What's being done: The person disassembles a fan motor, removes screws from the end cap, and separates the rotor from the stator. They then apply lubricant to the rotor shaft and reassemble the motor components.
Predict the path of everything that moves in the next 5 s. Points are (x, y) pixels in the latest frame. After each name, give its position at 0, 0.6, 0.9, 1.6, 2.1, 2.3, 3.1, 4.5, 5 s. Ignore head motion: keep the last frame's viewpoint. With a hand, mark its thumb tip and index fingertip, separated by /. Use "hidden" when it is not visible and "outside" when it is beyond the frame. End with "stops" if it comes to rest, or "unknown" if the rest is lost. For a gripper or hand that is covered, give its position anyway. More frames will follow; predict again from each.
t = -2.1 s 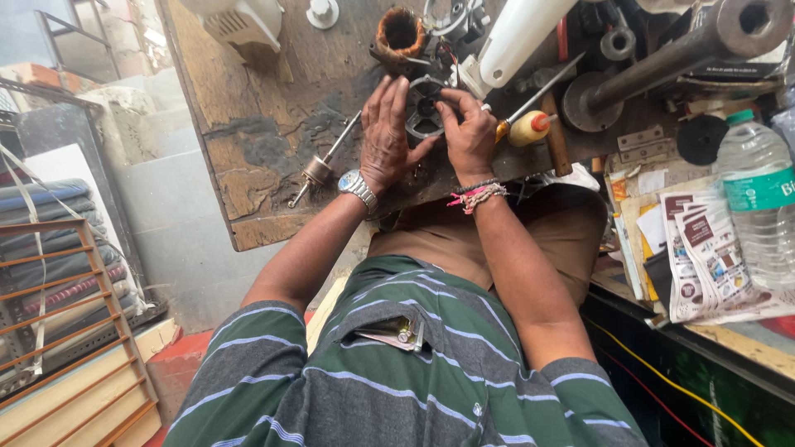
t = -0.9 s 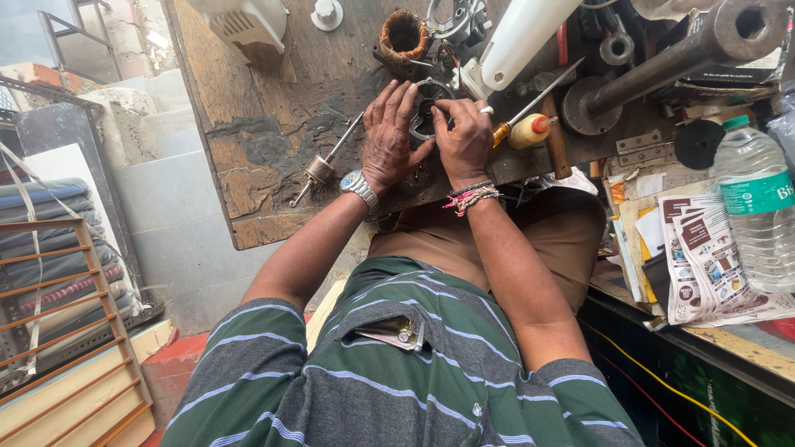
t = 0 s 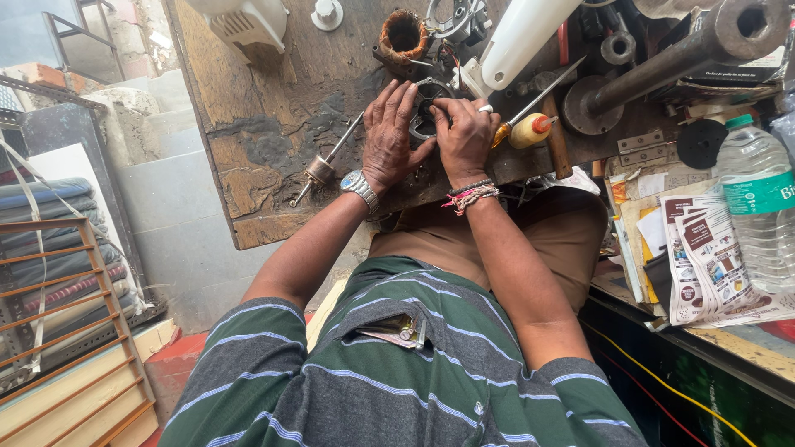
left hand: (431, 143)/(411, 84) (434, 140)/(415, 104) (433, 140)/(415, 107) (433, 141)/(424, 104) (439, 136)/(433, 106) (439, 136)/(433, 106) (340, 133)/(347, 122) (433, 140)/(430, 139) (431, 140)/(434, 139)
right hand: (430, 107)/(436, 104) (444, 132)/(439, 115) (443, 133)/(428, 114) (438, 138)/(436, 108) (437, 152)/(422, 146) (436, 151)/(422, 143) (442, 156)/(429, 138) (435, 144)/(440, 138) (434, 145)/(439, 138)

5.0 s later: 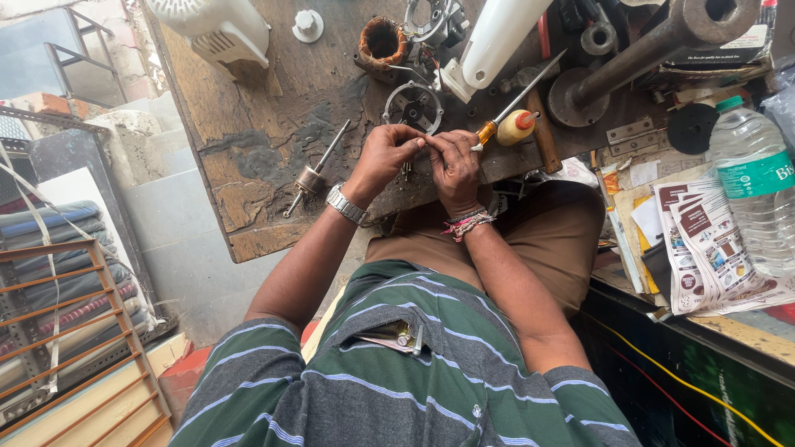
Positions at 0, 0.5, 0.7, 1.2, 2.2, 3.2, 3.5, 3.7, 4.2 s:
left hand: (422, 141)/(426, 140) (422, 144)/(421, 136) (422, 143)/(421, 137) (418, 111)/(415, 104) (411, 110)/(417, 100) stops

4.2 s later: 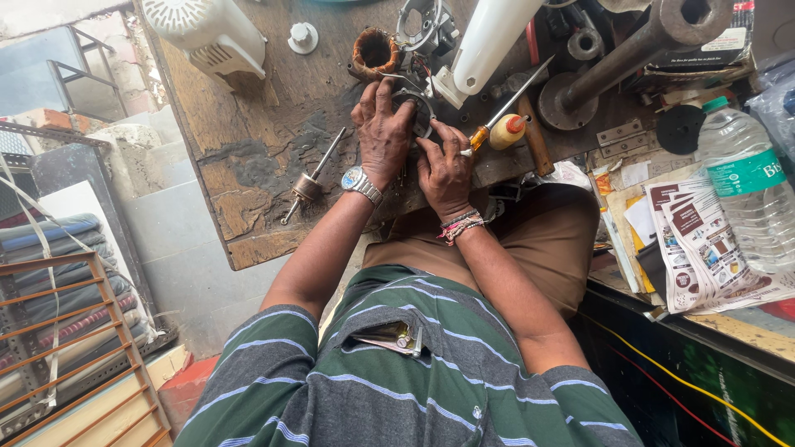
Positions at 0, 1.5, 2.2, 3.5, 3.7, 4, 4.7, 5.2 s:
orange-handled screwdriver: (489, 125) (487, 128) (470, 157) (463, 114) (464, 113) (460, 113) (464, 118) (467, 189)
right hand: (426, 153)/(422, 139) (466, 168)/(453, 150) (448, 201)/(452, 190) (477, 126)/(496, 94) (478, 123)/(498, 90) (476, 122)/(496, 90) (476, 126)/(499, 95) (440, 241)/(423, 231)

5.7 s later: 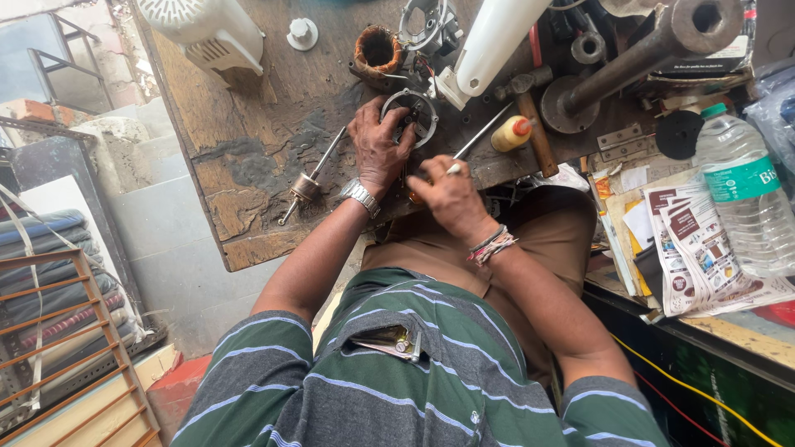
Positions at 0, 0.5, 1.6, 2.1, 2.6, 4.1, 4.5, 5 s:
orange-handled screwdriver: (455, 158) (427, 180) (427, 180) (427, 180) (427, 180) (453, 165) (487, 145) (444, 145)
right hand: (427, 185)/(412, 177) (414, 121)/(417, 113) (423, 117)/(423, 109) (415, 114)/(418, 111) (414, 114)/(424, 112) (443, 179)/(433, 168) (490, 163)/(515, 139) (448, 159)/(465, 144)

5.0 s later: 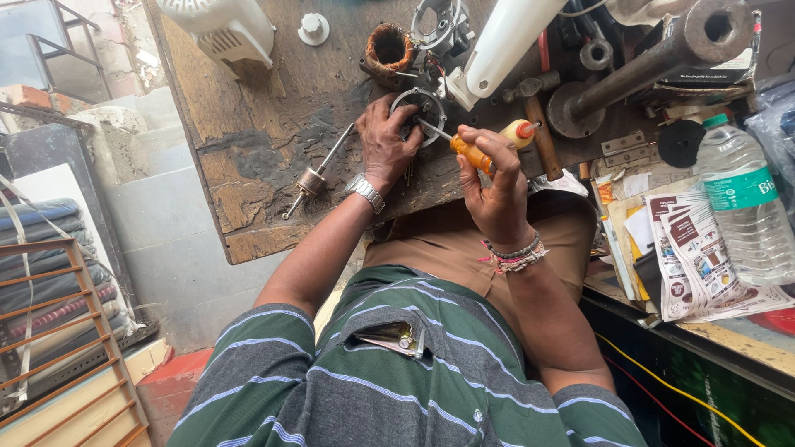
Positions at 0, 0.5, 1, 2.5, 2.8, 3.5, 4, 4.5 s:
orange-handled screwdriver: (456, 143) (449, 152) (468, 141) (467, 137) (466, 136) (452, 129) (445, 121) (443, 121)
right hand: (459, 157)/(479, 142) (451, 169)/(462, 155) (472, 159)/(488, 145) (471, 150)/(487, 132) (468, 149)/(485, 132) (436, 138)/(420, 106) (429, 141)/(413, 106) (429, 141)/(403, 105)

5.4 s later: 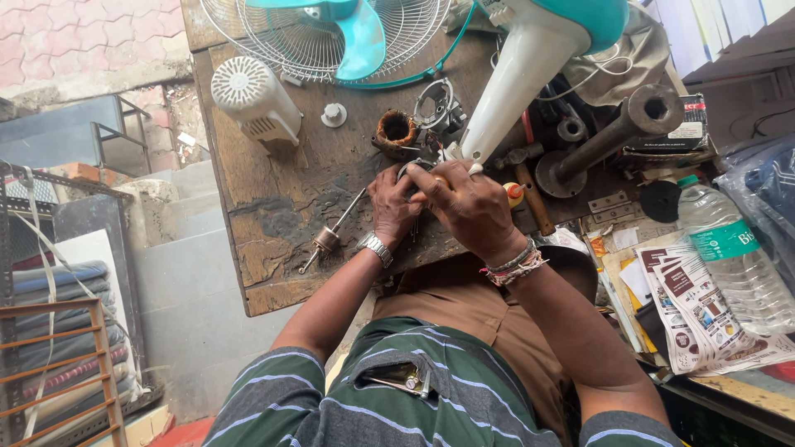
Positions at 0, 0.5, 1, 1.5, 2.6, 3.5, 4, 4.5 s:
right hand: (423, 197)/(410, 161) (430, 186)/(411, 159) (433, 181)/(417, 153) (427, 177)/(418, 144) (431, 186)/(408, 164) (433, 179)/(414, 152) (429, 176)/(416, 146) (422, 180)/(411, 149)

